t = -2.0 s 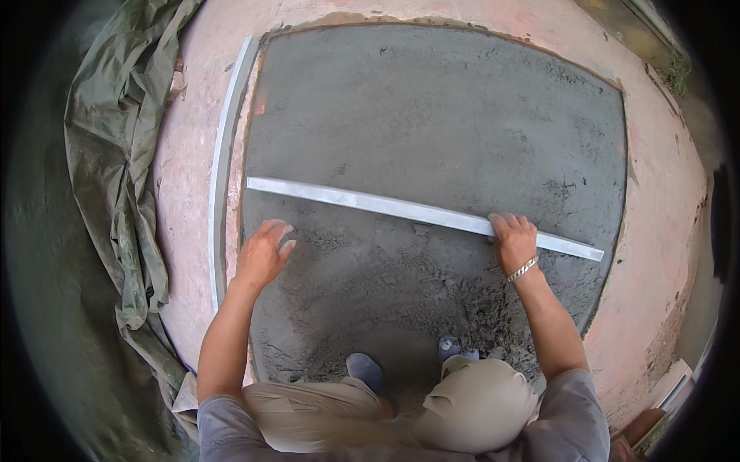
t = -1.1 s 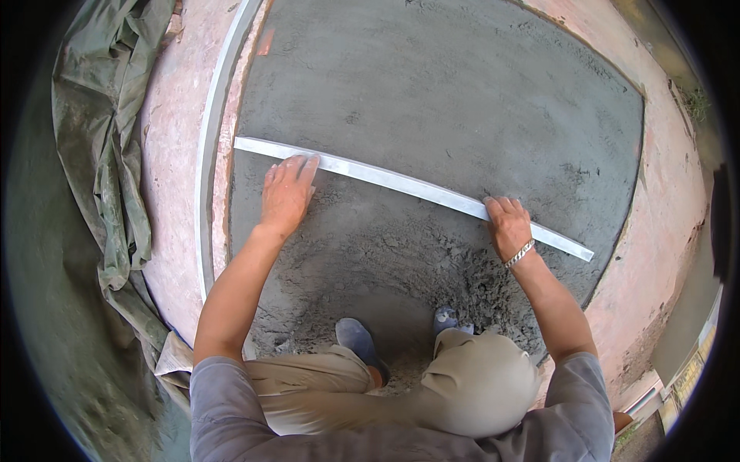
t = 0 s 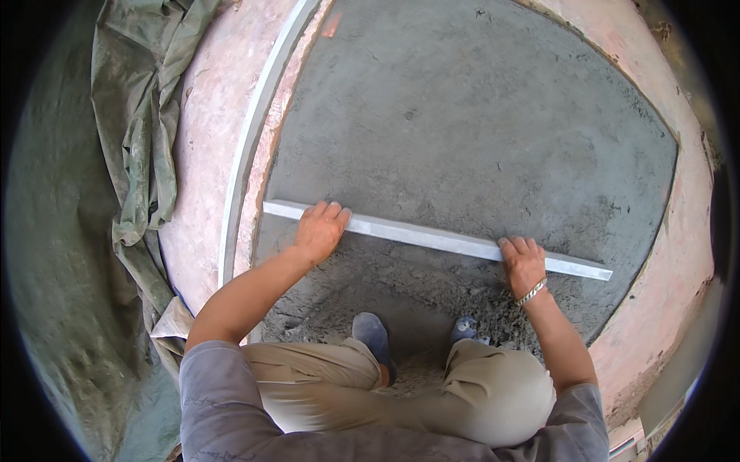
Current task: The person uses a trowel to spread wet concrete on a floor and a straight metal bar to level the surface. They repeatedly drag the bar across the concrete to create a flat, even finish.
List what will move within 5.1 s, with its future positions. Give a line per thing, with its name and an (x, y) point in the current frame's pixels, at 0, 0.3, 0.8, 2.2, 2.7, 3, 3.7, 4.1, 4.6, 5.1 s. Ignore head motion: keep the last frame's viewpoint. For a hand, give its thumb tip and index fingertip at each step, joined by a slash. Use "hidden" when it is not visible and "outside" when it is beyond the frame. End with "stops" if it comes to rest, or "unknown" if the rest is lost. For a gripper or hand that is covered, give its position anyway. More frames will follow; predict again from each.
short aluminium screed bar: (437, 239) (435, 242) (438, 186) (476, 149) stops
pointed trowel with wooden handle: hidden hidden hidden (515, 341) (511, 373) (534, 426) (550, 369) (508, 373) (534, 346) (461, 350)
left hand: (340, 223)/(345, 214) (335, 235)/(338, 225) (246, 237)/(241, 218) (315, 320)/(314, 303) (385, 394)/(393, 378) (416, 412)/(425, 395) (384, 418)/(391, 411) (397, 411)/(404, 404) (400, 404)/(407, 395) (387, 406)/(393, 397)
right hand: (509, 257)/(504, 241) (513, 257)/(506, 242) (517, 217)/(518, 190) (500, 372)/(519, 367) (491, 388)/(505, 389) (508, 435)/(519, 436) (525, 383)/(534, 383) (488, 388)/(497, 388) (506, 371)/(515, 370) (461, 377)/(465, 371)

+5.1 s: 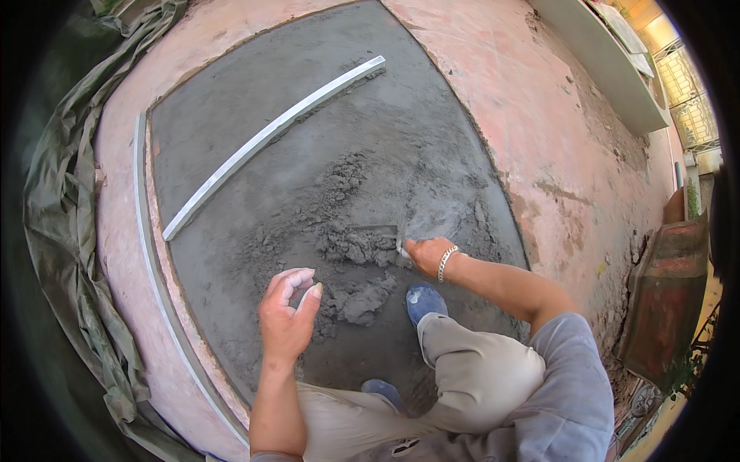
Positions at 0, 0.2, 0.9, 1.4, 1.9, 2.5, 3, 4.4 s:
pointed trowel with wooden handle: (384, 239) (366, 234) (358, 283) (310, 226) (330, 212) (372, 129) (421, 144) (280, 212)
left hand: (316, 290)/(308, 275) (308, 292)/(299, 277) (275, 307)/(268, 294) (259, 312)/(250, 301) (260, 313)/(252, 300) (274, 292)/(267, 281) (304, 319)/(292, 303) (346, 361)/(338, 344)
right hand: (418, 258)/(417, 251) (401, 252)/(403, 246) (392, 279)/(391, 273) (343, 235)/(341, 231) (354, 239)/(365, 226) (385, 137)/(399, 141) (422, 161)/(435, 165) (312, 222)/(317, 204)

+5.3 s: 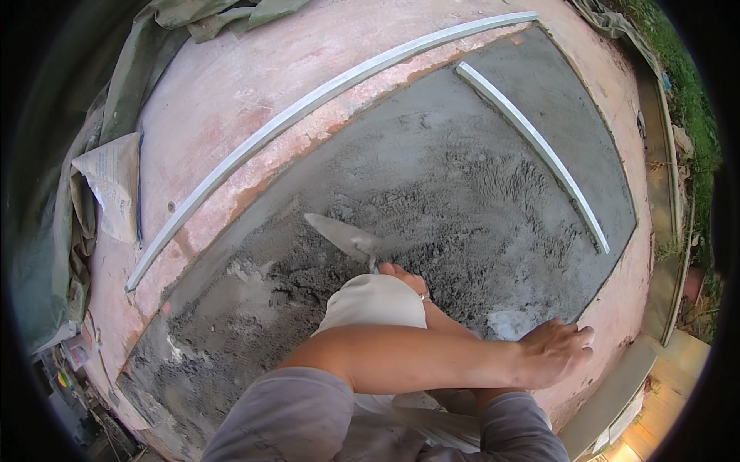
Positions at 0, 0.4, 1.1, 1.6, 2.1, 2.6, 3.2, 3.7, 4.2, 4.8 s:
pointed trowel with wooden handle: (357, 245) (362, 223) (400, 175) (496, 171) (339, 220) (350, 197) (413, 155) (416, 153) (455, 200) (489, 206)
left hand: (569, 365)/(572, 357) (591, 340)/(594, 329) (592, 322)/(605, 300) (593, 344)/(601, 330) (597, 339)/(599, 328) (592, 328)/(596, 314) (583, 325)/(595, 309) (586, 338)/(595, 320) stops
right hand: (386, 276)/(395, 270) (384, 247)/(396, 235) (417, 195)/(430, 190) (486, 209)/(500, 212) (357, 247)/(373, 239) (365, 216)/(381, 211) (422, 175)/(437, 178) (418, 175)/(420, 190) (465, 225)/(478, 224) (486, 217)/(476, 224)

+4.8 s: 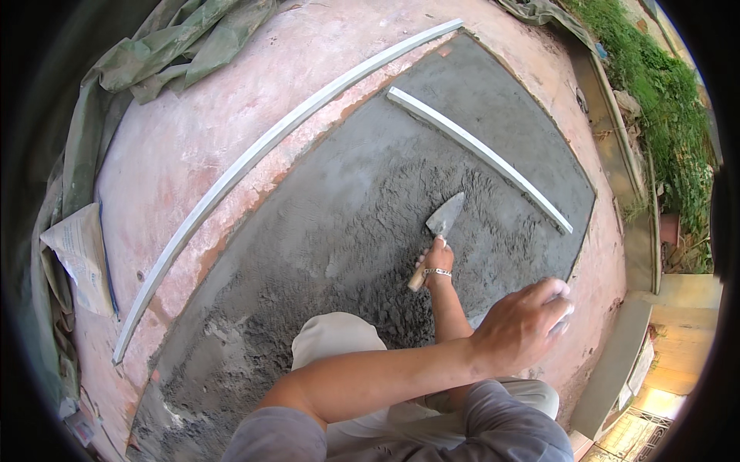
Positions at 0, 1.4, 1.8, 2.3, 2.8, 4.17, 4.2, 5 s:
pointed trowel with wooden handle: (442, 222) (490, 214) (484, 241) (375, 246) (421, 275) (489, 267) (495, 270) (468, 218)
left hand: (563, 325)/(565, 308) (553, 323)/(561, 305) (554, 339)/(565, 320) (562, 341)/(570, 324) (566, 349)/(570, 336) (565, 340)/(570, 324) (564, 341)/(569, 325) (559, 336)/(567, 319)
right hand: (440, 233)/(432, 241) (488, 227)/(491, 236) (480, 252)/(474, 260) (378, 269)/(386, 272) (443, 293)/(453, 285) (487, 283)/(492, 291) (492, 286)/(496, 294) (466, 237)/(473, 244)

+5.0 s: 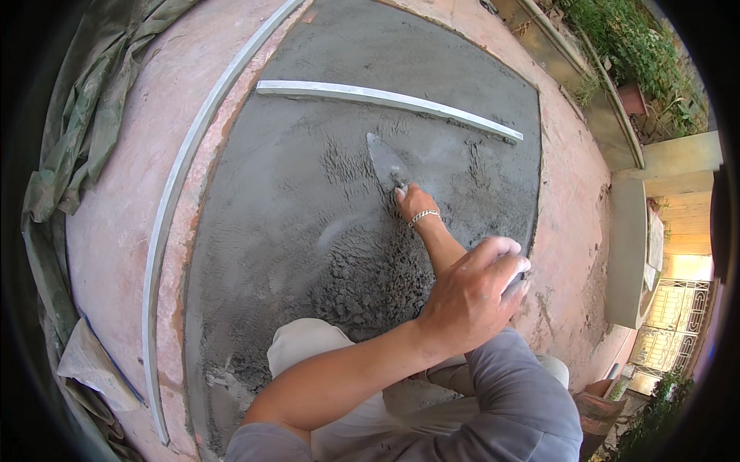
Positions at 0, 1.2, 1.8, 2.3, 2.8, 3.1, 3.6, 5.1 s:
pointed trowel with wooden handle: (392, 172) (406, 295) (456, 266) (528, 234) (503, 225) (511, 194) (473, 182) (430, 174)
left hand: (521, 288)/(523, 264) (348, 199)/(348, 193) (338, 193)/(330, 188) (336, 190)/(328, 185) (320, 195)/(311, 191) (310, 197)/(299, 192) (340, 191)/(328, 189) (353, 201)/(343, 198)
right hand: (398, 192)/(411, 195) (421, 319)/(430, 309) (462, 284)/(462, 285) (509, 254)/(518, 254) (495, 229)/(487, 233) (503, 194)/(495, 199) (469, 193)/(464, 201) (426, 189)/(428, 196)

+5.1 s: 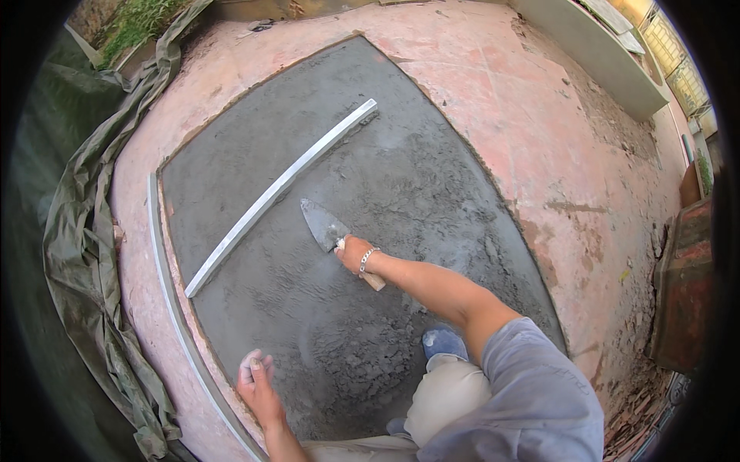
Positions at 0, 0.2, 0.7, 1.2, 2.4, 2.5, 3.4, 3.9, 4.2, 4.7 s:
short aluminium screed bar: (275, 189) (275, 189) (275, 189) (275, 189) (277, 192) (276, 191) (297, 156) (304, 161) (309, 166) (318, 175)
pointed trowel with wooden handle: (331, 233) (346, 258) (356, 268) (411, 198) (513, 293) (517, 297) (509, 303) (508, 303) (507, 305) (507, 311)
left hand: (252, 360)/(256, 353) (255, 356)/(259, 349) (255, 358)/(260, 351) (255, 357)/(260, 351) (264, 217)/(250, 200) (265, 213)/(253, 197) (304, 160)/(291, 150) (315, 166)/(303, 155) (319, 173)/(308, 160) (326, 187)/(316, 173)
right hand: (338, 250)/(350, 247) (362, 270)/(372, 268) (367, 289)/(378, 285) (429, 215)/(438, 209) (517, 323)/(526, 321) (521, 328)/(531, 325) (516, 336)/(525, 333) (513, 337)/(521, 332) (512, 339)/(520, 334) (510, 346)/(519, 339)

